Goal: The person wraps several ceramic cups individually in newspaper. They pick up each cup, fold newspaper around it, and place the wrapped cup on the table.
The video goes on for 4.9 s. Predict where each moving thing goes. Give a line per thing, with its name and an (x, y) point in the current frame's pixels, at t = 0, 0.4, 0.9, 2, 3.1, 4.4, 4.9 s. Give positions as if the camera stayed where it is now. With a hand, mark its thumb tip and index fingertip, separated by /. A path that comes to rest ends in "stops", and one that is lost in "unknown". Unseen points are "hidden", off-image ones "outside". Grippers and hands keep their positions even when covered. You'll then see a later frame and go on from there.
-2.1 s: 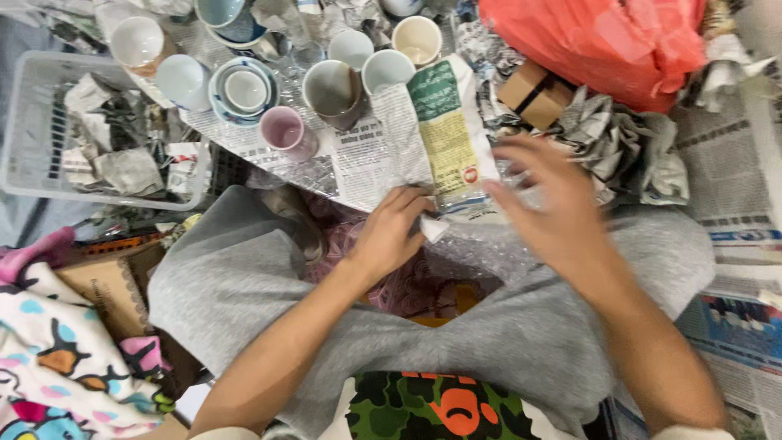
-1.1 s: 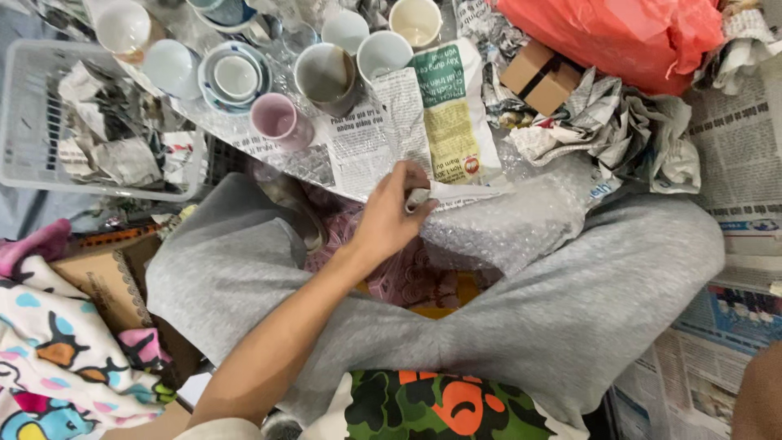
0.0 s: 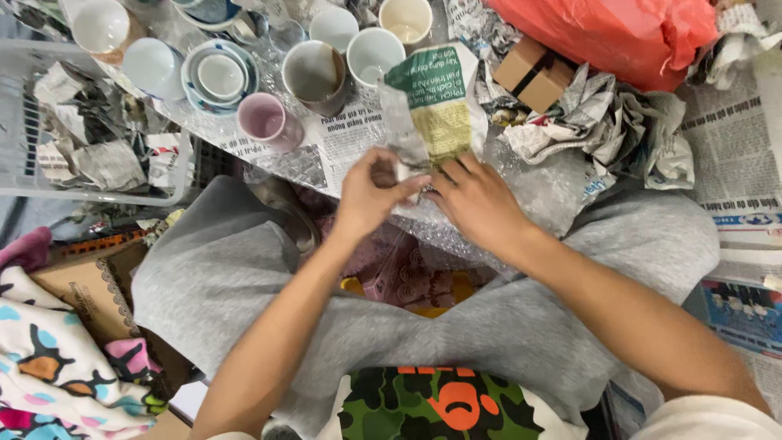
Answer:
green and yellow newspaper wrapping a small cup: (433, 117) (435, 112) (428, 117) (442, 148) (442, 186) (440, 169) (444, 154)
left hand: (419, 179)/(399, 171) (408, 167)/(401, 162) (419, 183)/(421, 174) (418, 179)/(405, 151) (415, 202)/(420, 172) (429, 189)/(431, 170) (448, 204)/(431, 160)
right hand: (434, 201)/(439, 181) (428, 195)/(429, 179) (439, 185)/(443, 146) (463, 177)/(464, 166) (475, 158)/(465, 154) (460, 199)/(447, 145) (455, 164)/(449, 138)

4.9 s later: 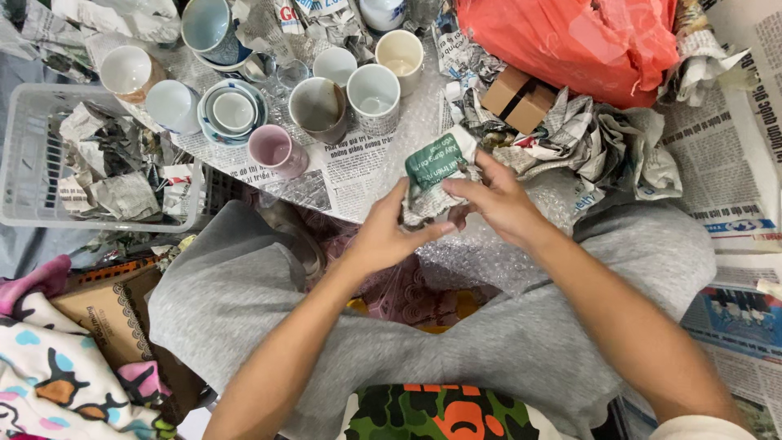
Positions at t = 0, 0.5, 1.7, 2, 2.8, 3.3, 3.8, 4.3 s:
green and yellow newspaper wrapping a small cup: (437, 176) (449, 194) (462, 205) (459, 182) (459, 167) (486, 50) (430, 5) (437, 15)
left hand: (443, 223)/(426, 182) (443, 224)/(446, 228) (472, 240)/(466, 211) (452, 219)/(448, 217) (444, 197)/(446, 197) (449, 176)/(420, 118) (442, 193)/(439, 149) (440, 202)/(440, 163)
right hand: (449, 186)/(442, 161) (468, 198)/(440, 156) (431, 189)/(457, 188) (428, 187)/(454, 165) (445, 191)/(442, 141) (485, 73)/(494, 29) (431, 24)/outside unknown

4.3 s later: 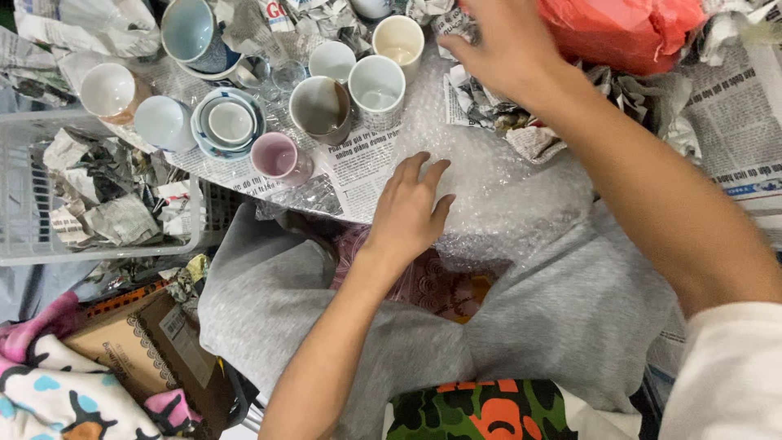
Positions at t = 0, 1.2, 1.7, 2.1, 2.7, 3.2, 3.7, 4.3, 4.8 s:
newspaper sheet with blue headline: hidden (480, 106) (470, 121) (466, 161) (461, 167) (374, 134) (377, 146) (382, 149) (420, 165)
crumpled newspaper sheet with yellowish picture: hidden hidden hidden hidden hidden (491, 170) (488, 153) (684, 69) (634, 108)
left hand: (447, 201)/(443, 161) (419, 161)/(394, 118) (408, 197)/(415, 163) (415, 233)/(425, 174) (408, 189)/(406, 181) (310, 171)/(328, 142) (350, 167)/(290, 140) (365, 192)/(346, 162) (383, 191)/(373, 166)

